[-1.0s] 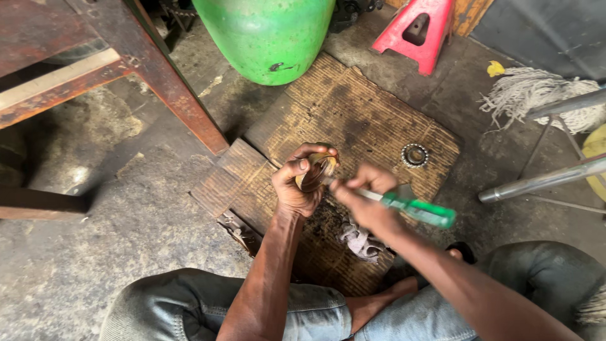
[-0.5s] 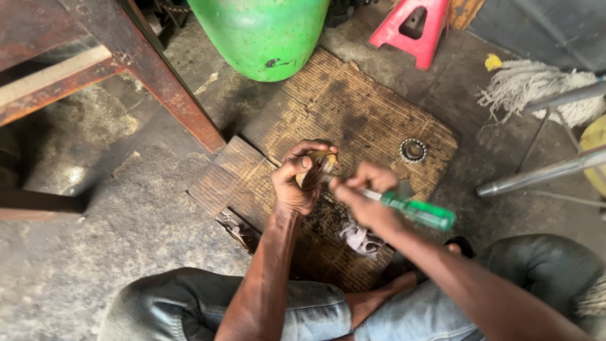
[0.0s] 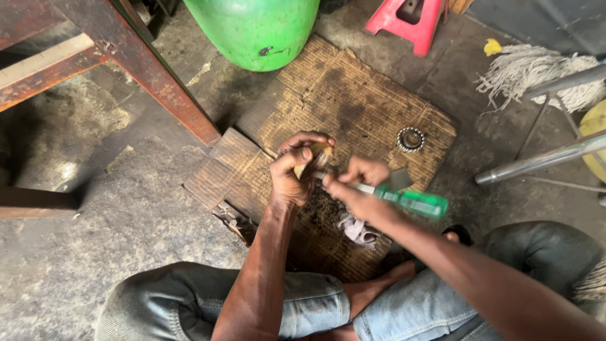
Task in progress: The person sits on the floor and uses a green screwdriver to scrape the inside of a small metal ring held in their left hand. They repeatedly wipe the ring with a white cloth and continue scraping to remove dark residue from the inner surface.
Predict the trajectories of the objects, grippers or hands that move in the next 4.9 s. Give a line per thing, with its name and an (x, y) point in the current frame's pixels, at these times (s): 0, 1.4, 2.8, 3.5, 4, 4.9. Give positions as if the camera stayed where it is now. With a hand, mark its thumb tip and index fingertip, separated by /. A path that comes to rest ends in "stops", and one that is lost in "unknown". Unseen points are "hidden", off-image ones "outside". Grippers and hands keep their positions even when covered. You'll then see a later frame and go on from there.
green-handled screwdriver: (388, 194) (375, 205) (388, 185) (390, 186) (390, 182) (400, 149)
right hand: (332, 172)/(350, 184) (331, 177)/(343, 186) (335, 173)/(352, 180) (338, 172)/(354, 182) (339, 171)/(353, 180) (349, 170)/(354, 166)

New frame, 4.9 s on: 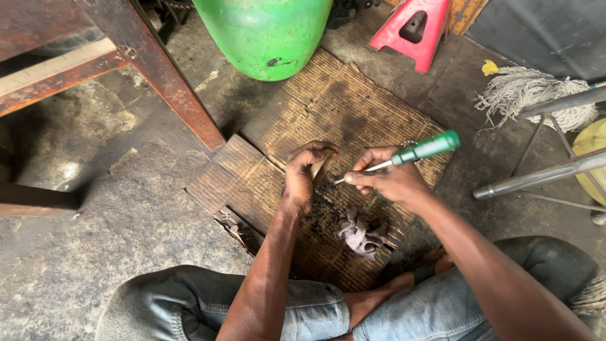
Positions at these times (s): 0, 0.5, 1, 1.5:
green-handled screwdriver: (401, 158) (384, 135) (382, 135) (384, 143)
left hand: (319, 158)/(334, 147) (324, 160)/(339, 153) (326, 163)/(341, 157) (323, 163)/(337, 154)
right hand: (352, 176)/(357, 173) (343, 164)/(348, 162) stops

